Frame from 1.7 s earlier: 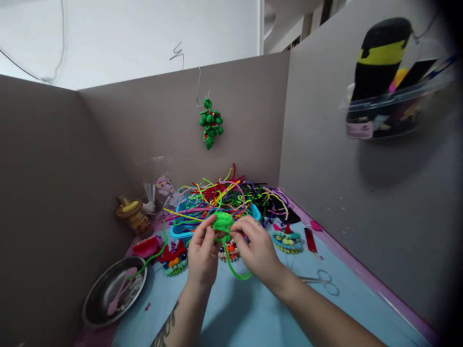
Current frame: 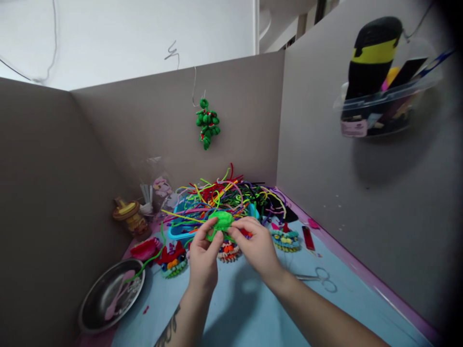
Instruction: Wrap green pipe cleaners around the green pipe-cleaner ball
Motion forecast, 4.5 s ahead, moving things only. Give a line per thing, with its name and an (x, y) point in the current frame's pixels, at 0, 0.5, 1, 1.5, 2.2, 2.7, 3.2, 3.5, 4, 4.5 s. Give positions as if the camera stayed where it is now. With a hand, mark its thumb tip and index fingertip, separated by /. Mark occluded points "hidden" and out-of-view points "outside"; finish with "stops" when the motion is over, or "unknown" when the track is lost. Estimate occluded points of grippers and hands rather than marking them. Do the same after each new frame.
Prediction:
left hand: (221, 232)/(215, 219) (225, 234)/(216, 217) (221, 231)/(206, 214) (225, 233)/(211, 216) (222, 232)/(206, 217) (220, 232)/(204, 218) (217, 228)/(216, 220) (224, 240)/(219, 213) (223, 243)/(225, 219) (223, 237)/(224, 219)

